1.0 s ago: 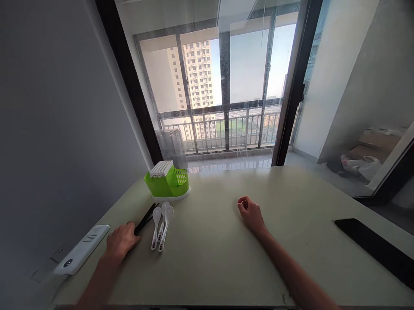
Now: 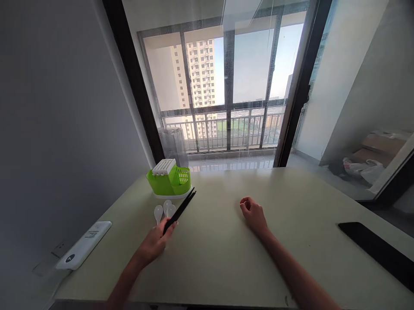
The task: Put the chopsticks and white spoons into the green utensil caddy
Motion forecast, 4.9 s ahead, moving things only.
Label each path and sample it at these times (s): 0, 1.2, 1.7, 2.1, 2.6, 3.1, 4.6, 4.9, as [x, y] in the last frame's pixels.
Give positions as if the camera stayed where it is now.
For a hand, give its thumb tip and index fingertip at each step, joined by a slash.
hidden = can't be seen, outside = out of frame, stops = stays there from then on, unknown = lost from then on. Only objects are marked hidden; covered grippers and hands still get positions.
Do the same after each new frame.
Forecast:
white soup spoon: [158, 216] [158, 216] [158, 216] [158, 216] [159, 216] [166, 214] hidden [232, 224]
two white soup spoons: [168, 211] [168, 211] [168, 211] [168, 211] [169, 217] [174, 214] hidden [239, 229]

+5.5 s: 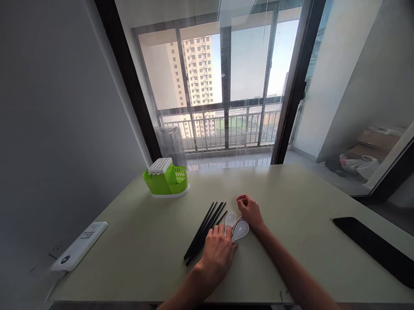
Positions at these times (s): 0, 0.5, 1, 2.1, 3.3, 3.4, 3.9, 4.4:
green utensil caddy: [166, 179] [167, 179] [185, 179] [227, 184] stops
black chopsticks: [200, 230] [200, 230] [200, 230] [200, 230] [194, 223] [194, 217] [189, 212] [190, 212]
white soup spoon: [229, 223] [223, 234] stops
two white soup spoons: [237, 232] [233, 241] stops
left hand: [235, 244]/[231, 229] [180, 174]/[170, 166] [187, 170]/[185, 164] [195, 200]/[192, 209] [202, 217]/[200, 216] [200, 215]/[199, 213] [197, 208]/[195, 209] [197, 206]/[198, 209]

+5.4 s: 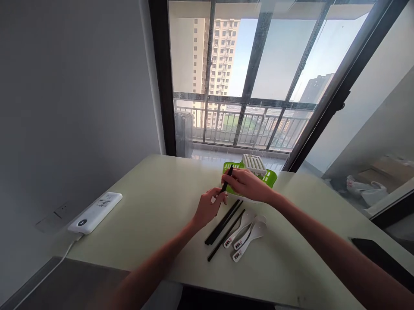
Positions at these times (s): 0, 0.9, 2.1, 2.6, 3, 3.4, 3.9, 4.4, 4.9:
black chopsticks: [225, 184] [225, 193] [236, 163] [237, 160] [234, 159] stops
left hand: [224, 193]/[227, 200] [227, 208]/[227, 207] [222, 201]/[221, 205] stops
right hand: [222, 176]/[225, 186] [229, 176]/[233, 185] [236, 154]/[238, 153] [239, 152]/[243, 153] [231, 174]/[228, 174] [239, 207]/[241, 210] [233, 210]/[234, 214] [231, 213]/[232, 216] [230, 213]/[231, 217]

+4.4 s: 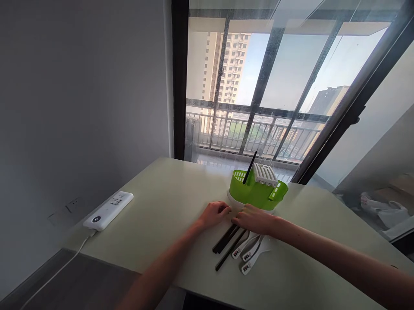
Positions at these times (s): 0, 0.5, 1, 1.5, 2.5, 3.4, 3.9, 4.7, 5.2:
black chopsticks: [229, 231] [228, 230] [227, 227] [230, 221] [239, 201] [240, 201] [240, 196] [250, 167] [248, 168]
left hand: [230, 208]/[230, 213] [230, 208]/[230, 212] [231, 209]/[231, 213] [231, 208]/[231, 213] [235, 211]/[239, 215] [238, 218]/[240, 217] [236, 217]/[239, 218] [231, 205]/[229, 204] [231, 206]/[230, 206]
right hand: [240, 220]/[241, 225] [239, 221]/[240, 225] [239, 221]/[238, 224] [240, 210]/[241, 214] [245, 195]/[248, 190] [239, 193]/[239, 190] [238, 183]/[244, 192] [258, 148]/[260, 158] [245, 160]/[249, 161]

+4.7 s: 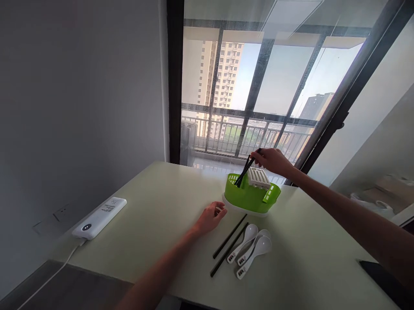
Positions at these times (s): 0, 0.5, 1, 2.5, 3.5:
black chopsticks: [230, 247] [230, 247] [230, 247] [226, 248] [231, 210]
right hand: [252, 153]/[254, 162] [240, 164]/[243, 165] [240, 166]/[237, 163] [237, 233]/[240, 238] [242, 205]/[244, 205]

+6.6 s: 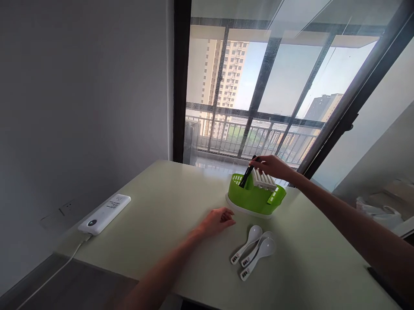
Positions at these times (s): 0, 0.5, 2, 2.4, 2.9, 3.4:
white soup spoon: [248, 244] [248, 244] [241, 246] [243, 244] [239, 234] [229, 206]
right hand: [249, 162]/[251, 168] [249, 159]/[249, 157] [251, 242]/[251, 246] [251, 238]/[251, 243] [243, 228]/[243, 233] [243, 207]/[237, 207]

